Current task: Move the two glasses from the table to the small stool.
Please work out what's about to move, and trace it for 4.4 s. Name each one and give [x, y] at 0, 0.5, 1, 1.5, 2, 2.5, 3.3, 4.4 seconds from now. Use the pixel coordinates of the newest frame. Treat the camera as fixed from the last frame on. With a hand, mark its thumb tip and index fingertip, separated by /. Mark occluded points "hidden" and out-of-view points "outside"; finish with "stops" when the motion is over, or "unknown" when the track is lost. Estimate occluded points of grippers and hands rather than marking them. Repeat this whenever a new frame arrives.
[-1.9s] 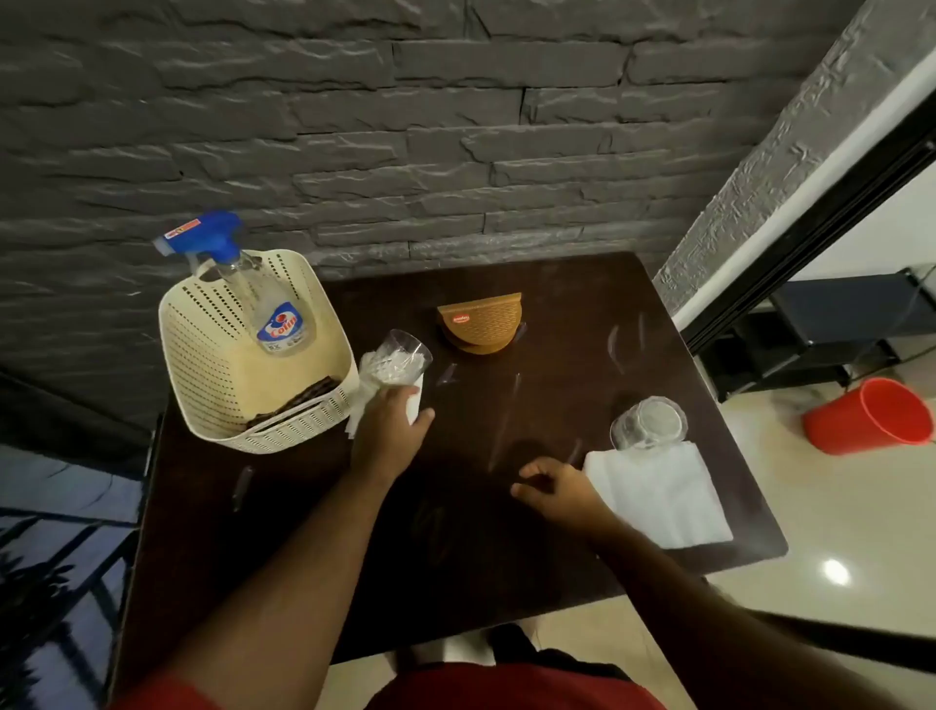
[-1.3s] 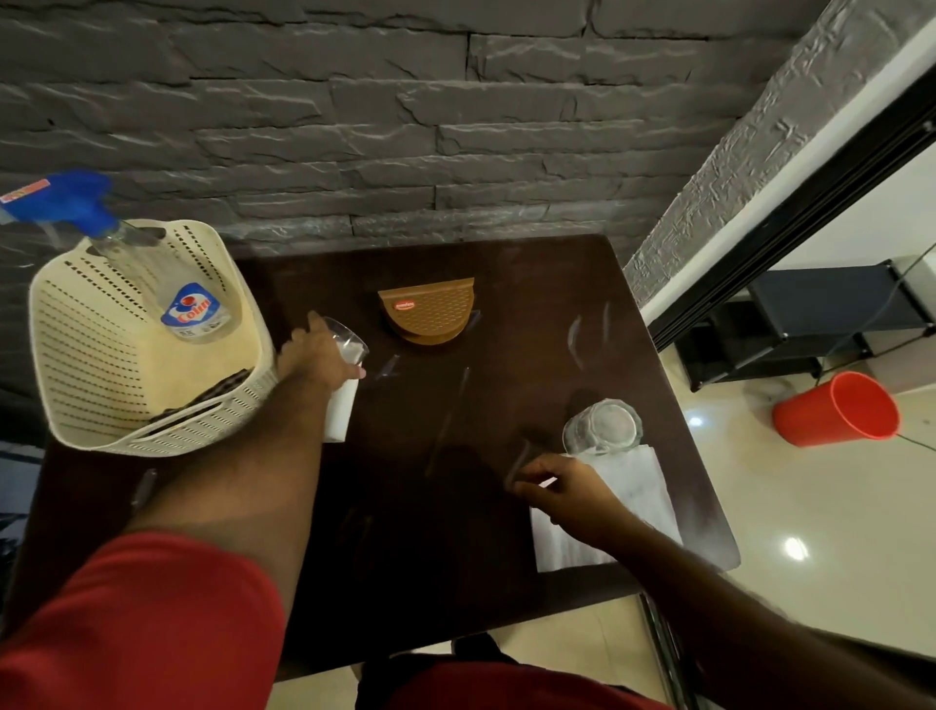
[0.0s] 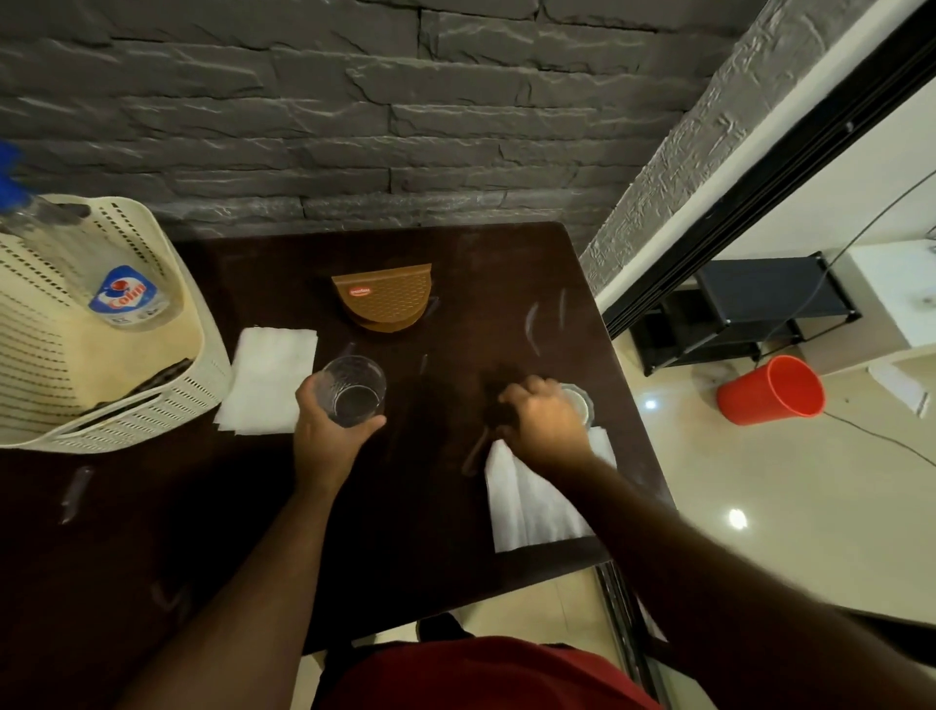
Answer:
clear drinking glass: [351, 391] [350, 390] [353, 389] [352, 388] [350, 392] [327, 437] outside outside
frosted drinking glass: [572, 405] [542, 415] [501, 380] [480, 401] [481, 399] [448, 409] outside outside
left hand: [383, 418]/[320, 374] [385, 416]/[317, 366] [387, 414]/[317, 367] [385, 413]/[320, 370] [386, 416]/[319, 379] [366, 460]/[300, 426] outside outside
right hand: [503, 425]/[507, 392] [532, 433]/[551, 397] [501, 384]/[496, 383] [464, 435]/[496, 386] [471, 440]/[494, 377] [436, 448]/[457, 386] outside outside

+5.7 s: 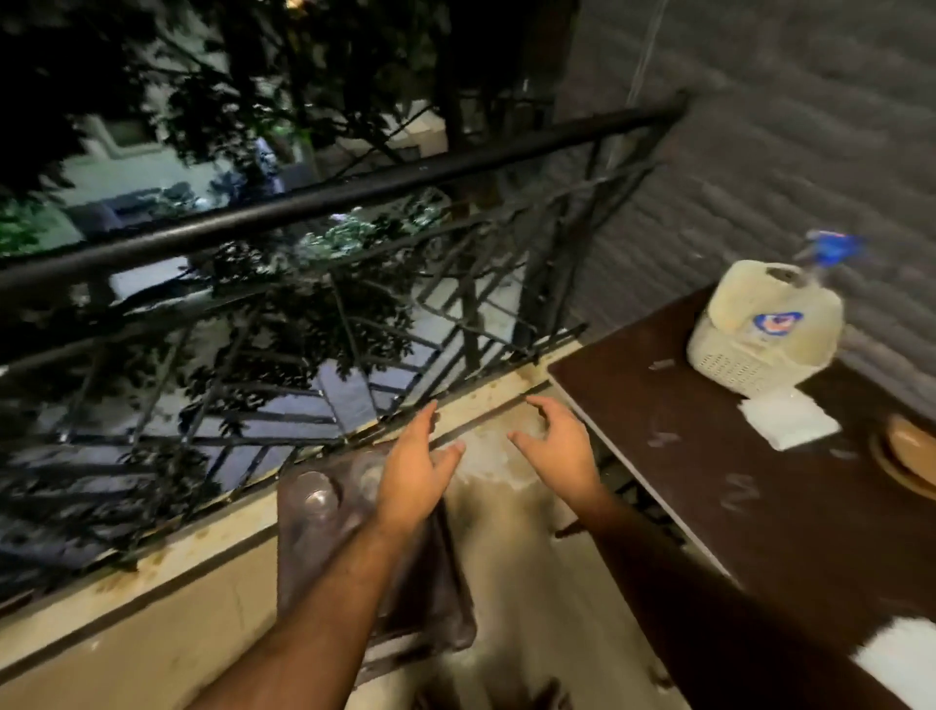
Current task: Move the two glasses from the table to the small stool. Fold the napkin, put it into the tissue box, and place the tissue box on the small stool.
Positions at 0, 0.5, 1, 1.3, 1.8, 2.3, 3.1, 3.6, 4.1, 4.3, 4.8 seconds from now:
narrow folded white napkin: [788, 417] [788, 417] [788, 417] [788, 417] [788, 417] [791, 413] [850, 506] [785, 522] [790, 508] [788, 497] [752, 440]
wide white napkin: [902, 659] [902, 659] [902, 659] [902, 659] [902, 659] [902, 659] [902, 659] [902, 659] outside outside [877, 531]
left hand: [460, 445]/[430, 405] [735, 458]/[720, 420] [824, 492]/[818, 471] [821, 461]/[820, 449] [814, 452]/[814, 440] [802, 453]/[791, 434] [868, 472]/[835, 482] [787, 501]/[776, 495] [797, 484]/[787, 483] [795, 475]/[785, 471] [759, 425]/[758, 424]
right hand: [512, 432]/[527, 398] [811, 484]/[822, 469] [910, 559]/[924, 554] [902, 538]/[913, 538] [882, 526]/[890, 525] [884, 517]/[890, 515] [874, 508]/[863, 511] [882, 580]/[887, 589] [918, 633]/[910, 633] [911, 589]/[912, 580] [831, 473]/[823, 472]

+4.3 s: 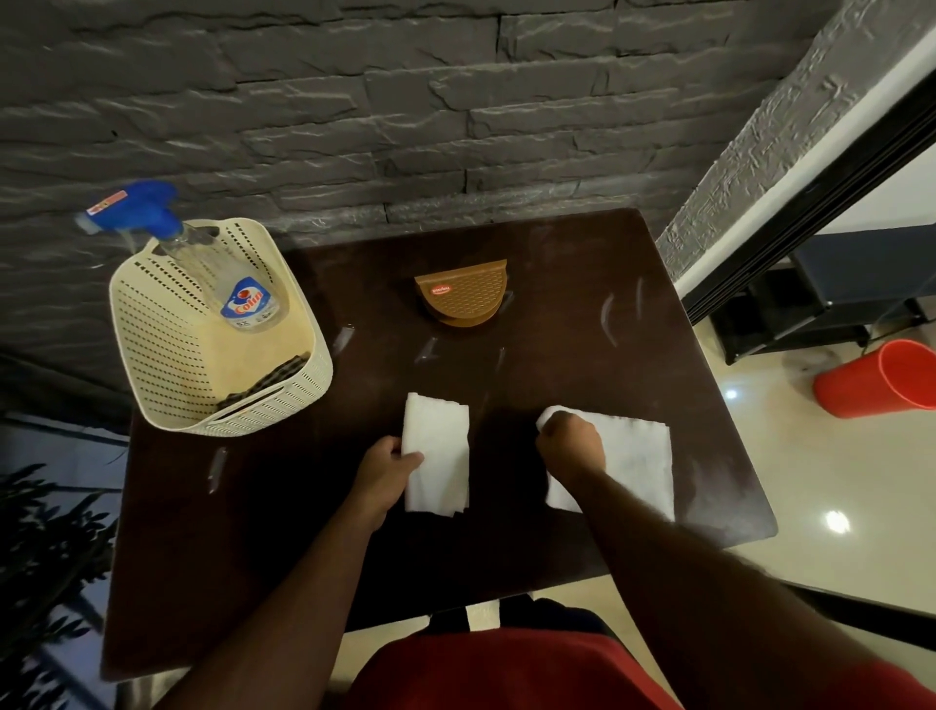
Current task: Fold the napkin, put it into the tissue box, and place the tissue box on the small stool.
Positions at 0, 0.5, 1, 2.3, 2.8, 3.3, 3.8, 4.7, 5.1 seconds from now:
narrow folded white napkin: [436, 454] [363, 457] [383, 451] [499, 421] [498, 423] [501, 403] [498, 403] [496, 409] [503, 387]
wide white napkin: [613, 463] [497, 418] [470, 424] [452, 430] [455, 428] [451, 428] [452, 426] [452, 426] [497, 414]
left hand: [417, 451]/[411, 444] [345, 460]/[345, 453] [372, 450]/[377, 436] [415, 439]/[402, 443] [415, 431]/[409, 431] [420, 436]/[404, 428] [416, 430]/[401, 420] [416, 428]/[401, 418] [486, 413]/[482, 393]
right hand: [548, 442]/[543, 441] [433, 408]/[429, 410] [439, 404]/[441, 425] [519, 421]/[518, 420] [504, 413]/[512, 401] [479, 411]/[481, 411] [482, 418]/[478, 421] [477, 445]/[478, 422] [507, 420]/[508, 414]

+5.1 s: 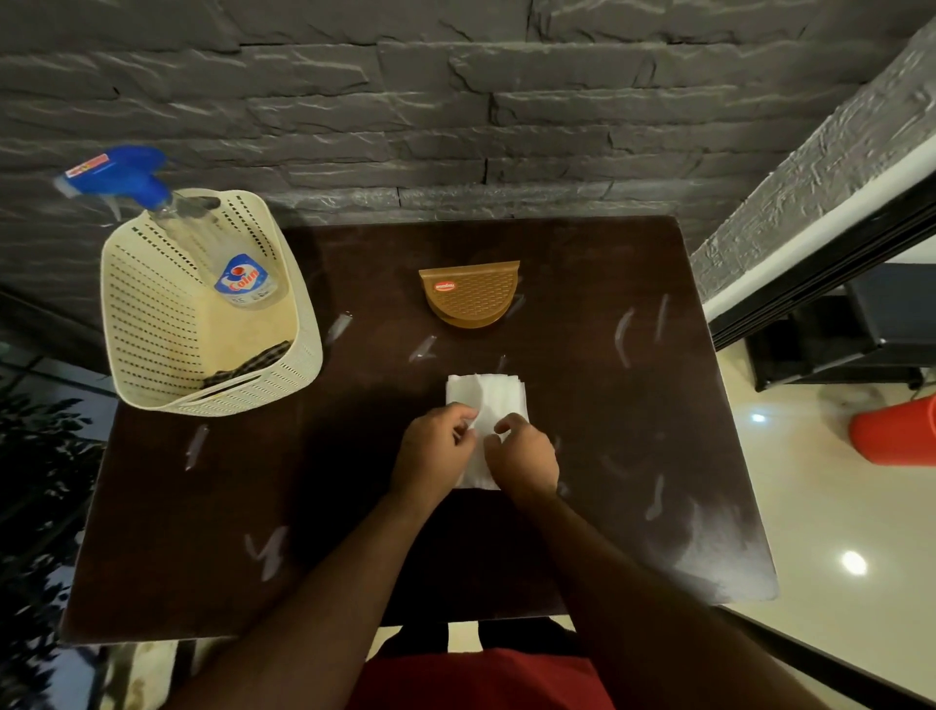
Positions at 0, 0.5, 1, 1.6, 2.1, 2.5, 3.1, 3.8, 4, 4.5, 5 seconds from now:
wide white napkin: [483, 429] [494, 426] [491, 429] [492, 428] [492, 428] [492, 428] [492, 428] [496, 431] [509, 413] [472, 390] [459, 302]
brown semicircular napkin holder: [469, 293] [469, 293] [469, 293] [469, 293] [472, 293] [467, 299] [474, 332] stops
left hand: [471, 426]/[470, 404] [514, 420]/[515, 412] [481, 444]/[477, 390] [490, 440]/[480, 372] [450, 320]/[453, 266] [450, 320]/[454, 280] [449, 318]/[451, 300] [487, 406]/[466, 401] [501, 395]/[497, 381] [448, 400]/[426, 366] [445, 305]/[440, 288]
right hand: [494, 435]/[498, 428] [538, 438]/[533, 430] [483, 452]/[498, 400] [481, 434]/[500, 384] [492, 315]/[485, 264] [484, 319]/[482, 277] [499, 316]/[497, 312] [517, 415]/[530, 412] [504, 403]/[523, 395] [496, 383]/[485, 366] [498, 297]/[490, 297]

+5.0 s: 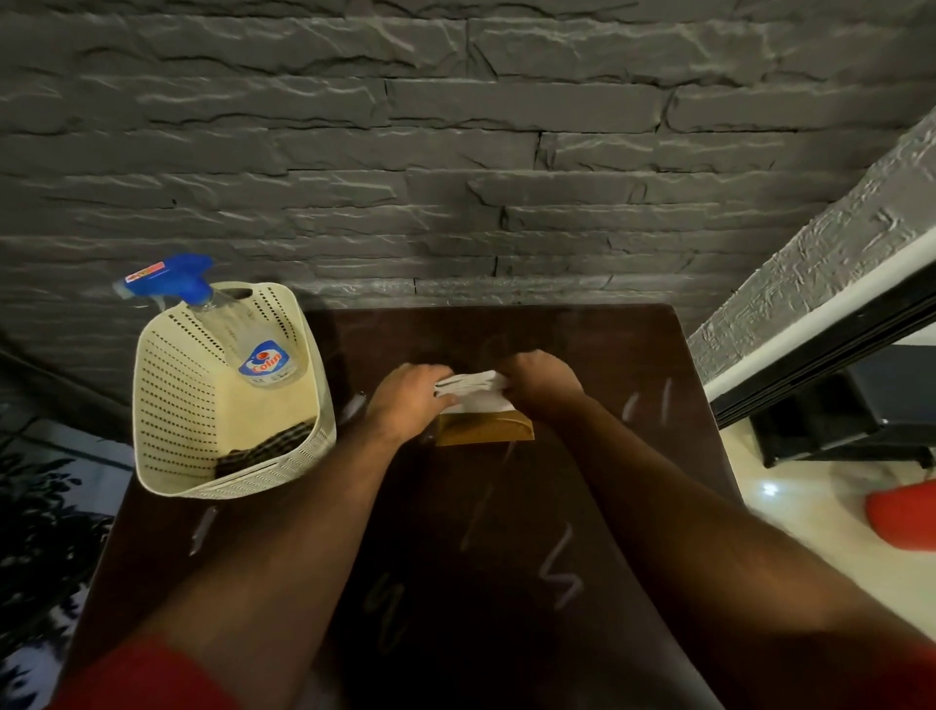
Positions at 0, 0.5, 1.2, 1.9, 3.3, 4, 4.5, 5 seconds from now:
wide white napkin: [474, 392] [476, 406] [483, 407] [487, 409] [488, 411] [433, 479] outside outside
brown semicircular napkin holder: [486, 425] [483, 422] [486, 421] [489, 419] [488, 418] [436, 484] outside outside
left hand: [459, 393]/[454, 375] [466, 415]/[461, 395] [455, 398]/[449, 409] [463, 409]/[464, 404] [465, 434]/[461, 378] [411, 496]/[398, 459] outside outside
right hand: [509, 385]/[502, 384] [516, 408]/[511, 391] [515, 399]/[519, 406] [512, 406]/[517, 410] [516, 434]/[512, 381] [467, 465]/[441, 441] outside outside

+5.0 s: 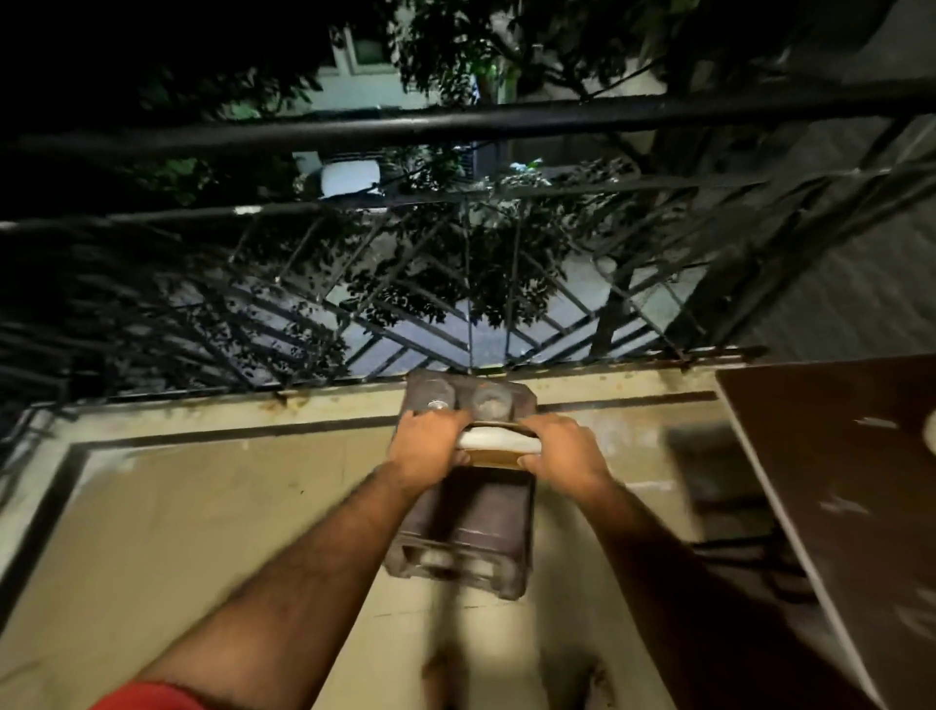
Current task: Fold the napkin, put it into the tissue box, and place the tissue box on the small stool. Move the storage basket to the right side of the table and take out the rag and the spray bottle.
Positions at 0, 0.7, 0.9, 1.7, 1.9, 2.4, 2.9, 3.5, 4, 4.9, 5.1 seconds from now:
wide white napkin: [499, 439] [455, 450] [456, 457] [495, 473] [508, 479] [555, 498] hidden hidden hidden hidden hidden
brown semicircular napkin holder: [497, 448] [458, 461] [459, 465] hidden hidden hidden hidden hidden hidden hidden hidden
left hand: [469, 455]/[471, 419] [437, 465]/[443, 433] [437, 469]/[442, 440] [537, 438]/[540, 391] [632, 441]/[637, 392] outside outside outside outside outside outside
right hand: [520, 462]/[517, 422] [471, 449]/[470, 413] [468, 460]/[469, 421] [561, 439]/[574, 413] [657, 443]/[675, 417] outside outside outside outside outside outside

